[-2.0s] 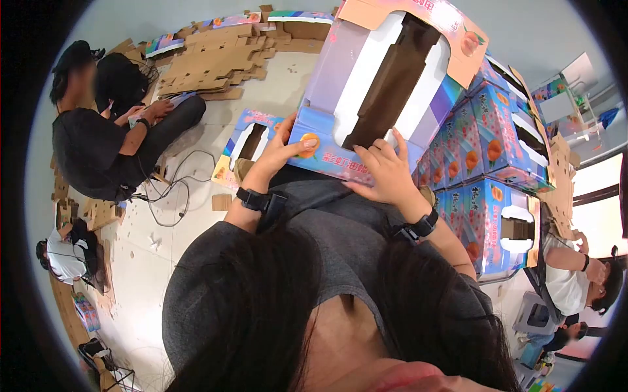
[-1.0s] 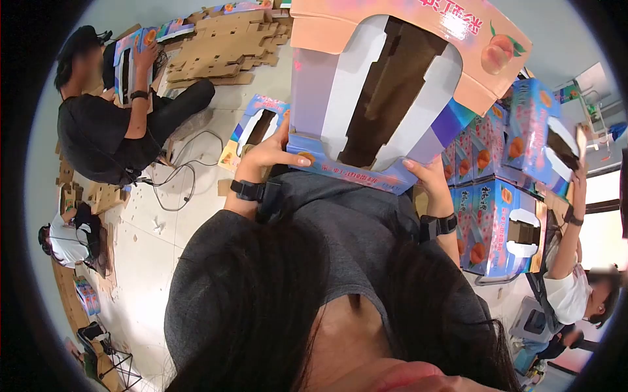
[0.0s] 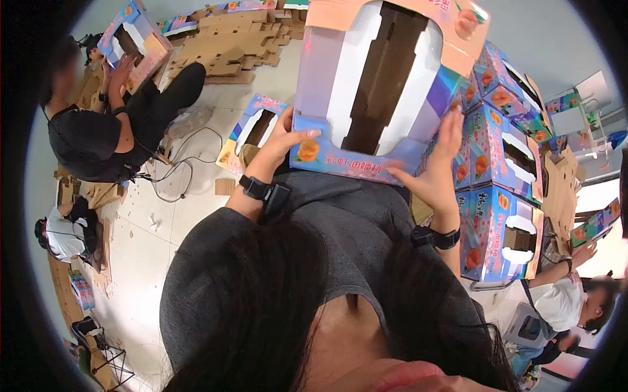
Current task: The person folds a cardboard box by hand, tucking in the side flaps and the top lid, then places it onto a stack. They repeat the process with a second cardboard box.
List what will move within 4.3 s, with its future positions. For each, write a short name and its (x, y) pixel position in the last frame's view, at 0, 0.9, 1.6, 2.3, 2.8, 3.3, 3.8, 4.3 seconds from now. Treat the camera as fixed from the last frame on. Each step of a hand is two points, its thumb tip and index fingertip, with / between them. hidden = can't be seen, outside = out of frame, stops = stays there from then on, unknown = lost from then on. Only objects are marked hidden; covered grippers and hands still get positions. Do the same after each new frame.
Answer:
colorful peach-print cardboard box: (385, 83) (357, 84) (419, 93) (534, 158) (522, 142) (516, 141) (520, 145) (520, 145)
colorful peach-print cardboard box: (135, 44) (135, 44) (135, 44) (135, 44) (135, 44) (135, 44) (135, 44) (271, 82)
left hand: (317, 132)/(312, 105) (320, 91)/(327, 99) (233, 92)/(254, 92) (235, 102)/(244, 104) (248, 106)/(252, 110) (254, 91)/(260, 93) (262, 131)/(257, 125) (266, 156)/(247, 146)
right hand: (392, 168)/(449, 111) (340, 147)/(353, 113) (379, 184)/(406, 153) (529, 143)/(552, 155) (507, 118)/(532, 130) (502, 117)/(527, 128) (380, 150)/(395, 109) (361, 146)/(381, 107)

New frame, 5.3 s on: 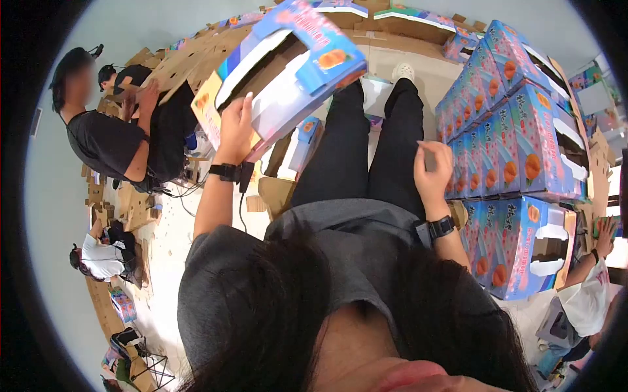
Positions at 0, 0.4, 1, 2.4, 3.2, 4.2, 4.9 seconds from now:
colorful peach-print cardboard box: (278, 80) (365, 99) (379, 123) (377, 151) (384, 155) (380, 189) (379, 192)
left hand: (250, 97)/(249, 106) (337, 115)/(331, 117) (366, 121)/(351, 130) (357, 171)/(344, 176) (356, 185)/(349, 185) (312, 217)/(297, 132) (316, 224)/(293, 142)
right hand: (421, 150)/(422, 145) (470, 182)/(472, 180) (394, 151)/(413, 146) (436, 93)/(456, 104) (440, 212)/(477, 145) (460, 245)/(465, 187) (459, 235)/(469, 176)

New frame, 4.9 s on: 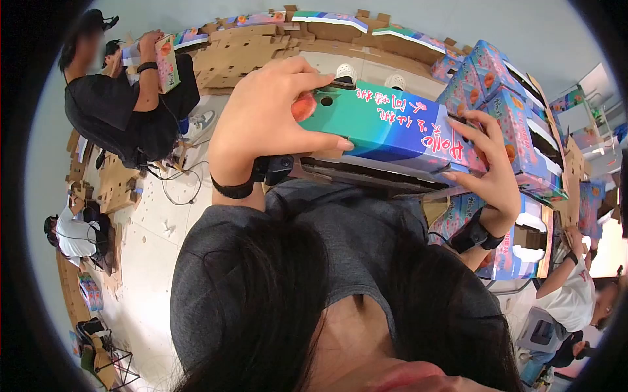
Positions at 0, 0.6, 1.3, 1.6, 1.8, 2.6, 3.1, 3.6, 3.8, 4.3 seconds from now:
colorful peach-print cardboard box: (385, 132) (383, 133) (381, 151) (382, 153) (381, 150) (379, 145) (370, 133) (385, 118) (393, 114) (400, 112)
left hand: (334, 145)/(325, 78) (328, 146)/(330, 77) (319, 175)/(324, 101) (311, 180)/(320, 95) (310, 177)/(323, 90) (310, 169)/(320, 77) (291, 154)/(171, 36) (279, 126)/(280, 107) (312, 146)/(307, 127) (345, 160)/(350, 130)
right hand: (450, 177)/(455, 121) (444, 178)/(452, 118) (441, 221)/(466, 141) (459, 222)/(486, 149) (451, 215)/(485, 143) (445, 196)/(478, 124) (452, 185)/(482, 122) (475, 167)/(494, 128) (485, 173)/(501, 139) (495, 178)/(504, 143)

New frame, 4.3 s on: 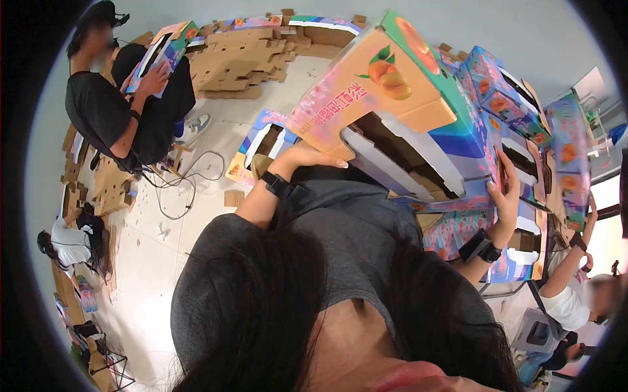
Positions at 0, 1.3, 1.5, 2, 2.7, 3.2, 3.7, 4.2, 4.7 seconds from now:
colorful peach-print cardboard box: (397, 120) (393, 121) (391, 120) (395, 109) (432, 100) (424, 100) (404, 91) (405, 91) (421, 96)
left hand: (342, 167)/(347, 136) (349, 169)/(349, 143) (346, 164)/(348, 141) (342, 148)/(344, 124) (355, 173)/(353, 108) (364, 153)/(350, 106) (365, 142)/(355, 106) (363, 148)/(349, 108) (368, 158)/(352, 106)
right hand: (490, 184)/(500, 149) (475, 173)/(488, 135) (469, 159)/(484, 128) (475, 161)/(491, 110) (445, 175)/(446, 164) (440, 166)/(479, 145) (371, 191)/(380, 130) (367, 190)/(375, 124) (369, 164)/(407, 123)

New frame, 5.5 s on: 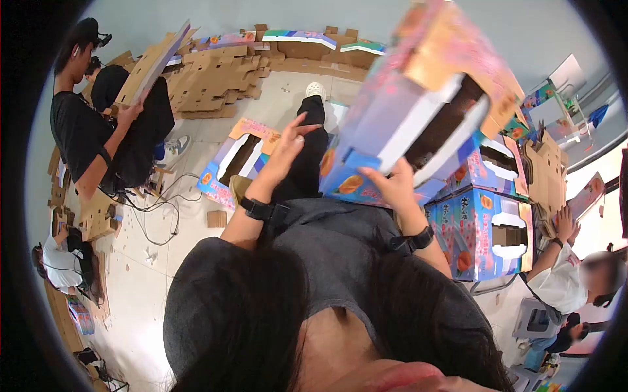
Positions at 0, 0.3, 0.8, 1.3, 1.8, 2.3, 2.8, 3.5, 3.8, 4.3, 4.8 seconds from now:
colorful peach-print cardboard box: (424, 116) (494, 145) (526, 148) (498, 147) stops
colorful peach-print cardboard box: (238, 161) (238, 161) (238, 161) (238, 161) (238, 161) (238, 161) (238, 161) (245, 157) (244, 144) (247, 89) (331, 100)
left hand: (302, 139)/(304, 115) (271, 129)/(280, 121) (282, 129)/(295, 134) (286, 129)/(300, 137) (287, 130)/(299, 136) (283, 133)/(289, 133) (239, 145)/(239, 147) (252, 193)/(239, 162) (255, 169)/(243, 145) (250, 132)/(243, 108) (299, 168)/(294, 136)
right hand: (361, 170)/(370, 152) (495, 116)/(494, 112) (530, 116)/(522, 123) (502, 123)/(498, 133) (505, 125)/(505, 130) (395, 110)/(396, 87) (349, 143)/(352, 123) (347, 137)/(347, 121) (349, 138)/(350, 123) (358, 146)/(358, 131) (379, 141)/(383, 127)

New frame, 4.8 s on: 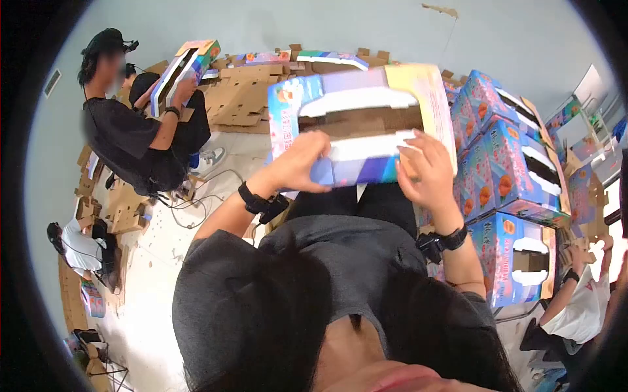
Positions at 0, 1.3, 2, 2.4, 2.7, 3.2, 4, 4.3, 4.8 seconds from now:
colorful peach-print cardboard box: (358, 122) (373, 159) (370, 159) (370, 157) (368, 158) (371, 157) (371, 163) (373, 165) (377, 163)
left hand: (326, 186)/(322, 155) (364, 185)/(352, 179) (357, 208)/(370, 185) (337, 165)/(371, 166) (335, 153)/(356, 145) (345, 163)/(368, 168) (299, 197)/(286, 146) (303, 186)/(290, 151) (315, 178)/(298, 153)
right hand: (401, 163)/(405, 149) (420, 148)/(425, 144) (456, 143)/(450, 138) (465, 157)/(458, 148) (462, 160)/(455, 151) (462, 149)/(454, 144) (468, 162)/(463, 153) (450, 161)/(451, 155) (348, 175)/(356, 161)

